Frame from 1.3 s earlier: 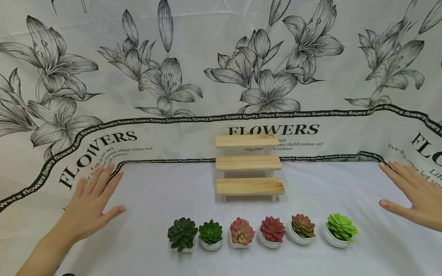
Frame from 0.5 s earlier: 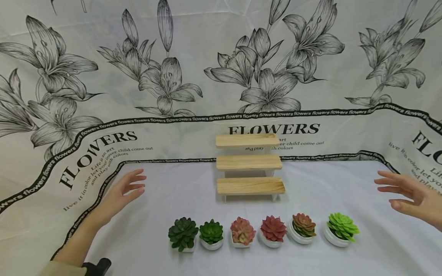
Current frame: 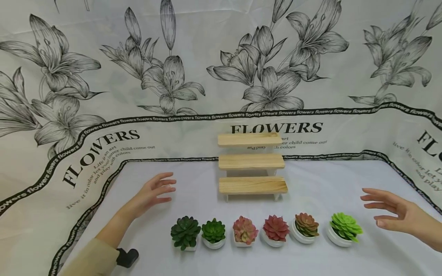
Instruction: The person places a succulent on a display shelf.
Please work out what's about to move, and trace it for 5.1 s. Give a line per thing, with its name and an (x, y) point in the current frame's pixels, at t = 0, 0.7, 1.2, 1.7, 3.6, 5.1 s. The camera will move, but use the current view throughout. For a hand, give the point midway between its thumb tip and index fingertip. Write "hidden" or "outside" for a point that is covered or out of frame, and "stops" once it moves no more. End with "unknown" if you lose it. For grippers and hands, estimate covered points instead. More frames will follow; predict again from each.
bright green succulent in round white pot: (344, 229) (344, 229) (344, 229) (344, 230) (343, 221) (318, 156)
left hand: (179, 180) (207, 180) (214, 168) (223, 161) (226, 160) (227, 160)
right hand: (373, 202) (357, 216) (353, 218) (353, 221) (349, 218) (326, 157)

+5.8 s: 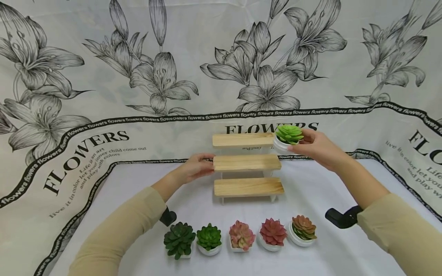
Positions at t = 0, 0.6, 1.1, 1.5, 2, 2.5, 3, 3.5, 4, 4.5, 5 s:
bright green succulent in round white pot: (288, 137) (258, 131) (242, 130) (235, 130) stops
right hand: (295, 138) (265, 131) (249, 129) (242, 130) (241, 130) (246, 131) (258, 132) (275, 141) (296, 162) (313, 188) (317, 208)

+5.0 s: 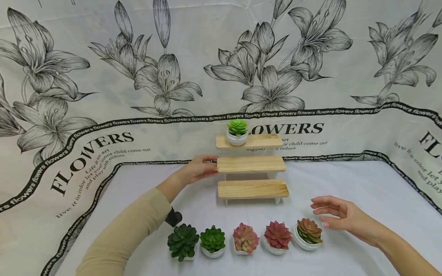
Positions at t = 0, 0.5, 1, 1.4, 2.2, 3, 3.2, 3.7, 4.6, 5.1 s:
brown-green succulent in round white pot: (308, 233) (308, 233) (308, 235) (308, 234) (309, 219) (308, 179) (304, 171) (293, 151) (273, 135) (266, 131)
right hand: (323, 210) (318, 224) (314, 231) (313, 232) (315, 217) (313, 178) (308, 170) (299, 150) (281, 136) (274, 130)

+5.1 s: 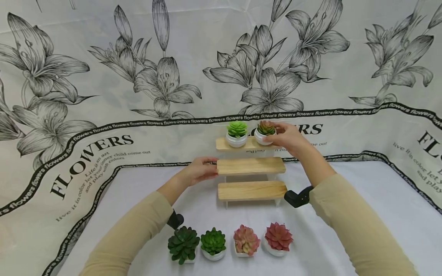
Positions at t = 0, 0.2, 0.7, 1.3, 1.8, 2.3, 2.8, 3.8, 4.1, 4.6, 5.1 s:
dark red succulent in round white pot: (278, 239) (278, 239) (278, 239) (278, 239) (278, 239) (278, 239) (278, 239) (278, 240) (278, 239) (278, 236) (278, 214)
right hand: (273, 131) (271, 130) (274, 131) (290, 141) (292, 180) (295, 221) (287, 236) (284, 237) (285, 238) (285, 235) (284, 212)

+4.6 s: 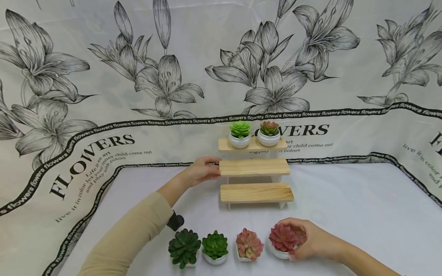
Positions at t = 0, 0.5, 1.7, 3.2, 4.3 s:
dark red succulent in round white pot: (282, 241) (282, 217) (254, 167) (241, 160) (241, 160)
right hand: (289, 240) (289, 216) (261, 166) (249, 160) (270, 166)

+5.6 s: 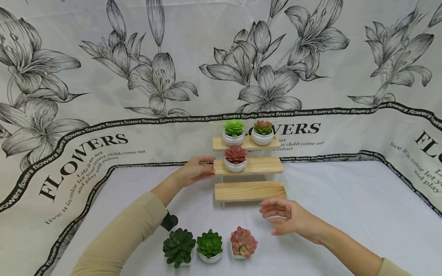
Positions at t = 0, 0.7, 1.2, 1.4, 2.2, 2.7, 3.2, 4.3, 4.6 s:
pink succulent in square white pot: (243, 242) (243, 242) (243, 242) (242, 243) (247, 229) (261, 202) (275, 171) (268, 155) (269, 155)
right hand: (271, 216) (264, 231) (250, 241) (250, 243) (256, 229) (269, 203) (283, 173) (279, 157) (279, 156)

